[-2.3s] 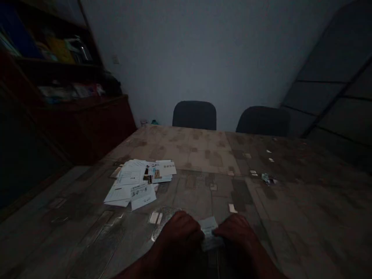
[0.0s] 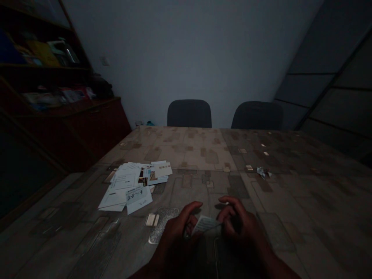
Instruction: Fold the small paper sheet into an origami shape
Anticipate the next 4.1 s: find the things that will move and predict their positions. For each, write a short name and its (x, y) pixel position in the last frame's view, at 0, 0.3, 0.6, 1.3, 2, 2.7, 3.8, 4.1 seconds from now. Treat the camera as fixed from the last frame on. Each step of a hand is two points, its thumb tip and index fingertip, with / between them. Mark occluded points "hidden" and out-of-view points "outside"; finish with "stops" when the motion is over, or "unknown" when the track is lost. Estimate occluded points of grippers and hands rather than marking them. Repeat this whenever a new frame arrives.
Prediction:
small printed paper sheet: (206, 226) (208, 227) (205, 230) (208, 220) (211, 218) (210, 221) (215, 243) (216, 245)
left hand: (198, 228)/(200, 206) (200, 229)/(201, 206) (202, 234)/(202, 207) (195, 225)/(198, 202) (205, 228)/(202, 222) (202, 227)/(199, 234) (209, 252)/(204, 261) (206, 247)/(205, 257)
right hand: (227, 219)/(221, 203) (218, 228)/(212, 205) (212, 230)/(209, 209) (221, 221)/(217, 202) (222, 223)/(218, 208) (218, 230)/(210, 212) (227, 246)/(218, 239) (236, 265)/(222, 239)

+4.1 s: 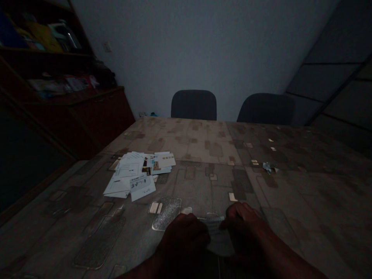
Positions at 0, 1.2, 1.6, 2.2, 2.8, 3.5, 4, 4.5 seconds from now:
small printed paper sheet: (217, 235) (213, 228) stops
left hand: (207, 236)/(206, 245) (216, 262)/(213, 245) (208, 262)/(210, 241) (208, 264)/(210, 242) (211, 261)/(211, 241) (209, 259)/(210, 243) (203, 260)/(206, 243) (200, 255)/(205, 243)
right hand: (237, 254)/(224, 230) (224, 226)/(223, 227) (224, 225)/(223, 227) (223, 221)/(226, 226) (225, 218)/(227, 220) (221, 235)/(225, 247) (235, 239)/(227, 237) (228, 237)/(224, 243)

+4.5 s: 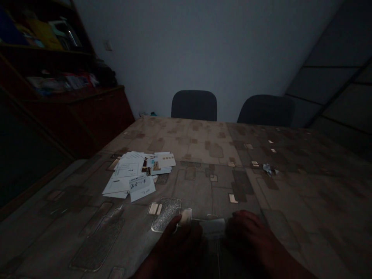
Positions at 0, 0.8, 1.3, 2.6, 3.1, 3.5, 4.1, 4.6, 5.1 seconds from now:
small printed paper sheet: (213, 228) (213, 228) (213, 228) (211, 227) (209, 222) (211, 217) (213, 213) (209, 221) (209, 220)
left hand: (200, 257)/(204, 244) (206, 259)/(206, 244) (197, 235)/(202, 233) (200, 223)/(202, 231) (198, 221)/(200, 227) (189, 211)/(190, 216) (199, 208)/(201, 193) (201, 220)/(208, 206) (188, 208)/(192, 212)
right hand: (228, 239)/(224, 245) (231, 235)/(231, 239) (232, 229)/(230, 240) (222, 220)/(222, 227) (217, 217)/(218, 223) (222, 211)/(226, 218) (223, 206)/(226, 216) (216, 216)/(219, 222) (221, 214)/(222, 221)

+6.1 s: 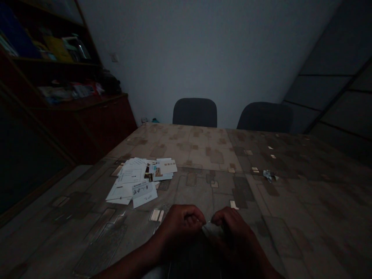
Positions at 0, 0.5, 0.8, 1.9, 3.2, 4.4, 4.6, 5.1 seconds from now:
left hand: (199, 227)/(203, 227) (191, 226)/(199, 222) (192, 224)/(202, 228) (198, 233)/(204, 227) (199, 241)/(198, 235) (196, 237)/(196, 231) (197, 237)/(197, 231) (194, 235)/(199, 235)
right hand: (215, 232)/(217, 228) (223, 227)/(216, 219) (229, 230)/(215, 228) (218, 226)/(222, 232) (219, 230)/(220, 236) (218, 230)/(219, 232) (219, 230)/(219, 233) (221, 232)/(217, 228)

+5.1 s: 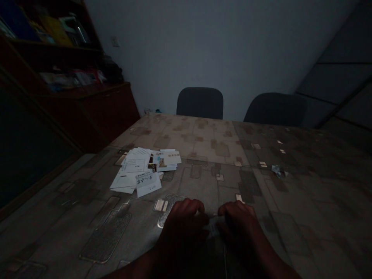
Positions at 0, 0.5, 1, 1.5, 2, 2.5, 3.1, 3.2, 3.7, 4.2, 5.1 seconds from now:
small printed paper sheet: (213, 227) (215, 224) (216, 225) (216, 225) (213, 226) (212, 226) (214, 225) (214, 226) (214, 226) (213, 225) (212, 209)
left hand: (198, 225)/(202, 225) (209, 234)/(206, 241) (208, 239)/(214, 237) (207, 239)/(215, 236) (198, 238)/(200, 240) (197, 235)/(198, 239) (201, 240)/(200, 243) (202, 238)/(202, 242) (201, 238)/(204, 239) (198, 236)/(201, 237) (196, 222)/(202, 209)
right hand: (224, 224)/(221, 220) (223, 220)/(223, 220) (228, 230)/(234, 240) (226, 232)/(230, 243) (228, 229)/(228, 233) (221, 240)/(217, 241) (235, 233)/(226, 231) (231, 231)/(224, 227) (230, 233)/(225, 227) (238, 229)/(231, 228) (228, 209)/(226, 210)

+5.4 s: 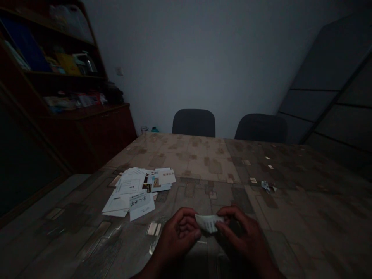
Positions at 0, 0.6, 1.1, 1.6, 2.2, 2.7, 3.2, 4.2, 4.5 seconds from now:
small printed paper sheet: (209, 223) (207, 227) (199, 221) (206, 225) (208, 224) (205, 223) (205, 231) (204, 236) (205, 235)
left hand: (201, 233)/(196, 218) (199, 233)/(198, 240) (195, 229)/(192, 238) (195, 235)/(193, 242) (197, 229)/(194, 229) (193, 226)/(194, 227) (195, 234)/(198, 237) (199, 242)/(203, 236) (202, 241)/(208, 237)
right hand: (219, 222)/(218, 218) (214, 231)/(210, 205) (226, 215)/(225, 196) (215, 228)/(212, 210) (215, 229)/(217, 217) (216, 229)/(217, 233) (215, 233)/(214, 239) (210, 238)/(210, 243) (210, 238)/(211, 240)

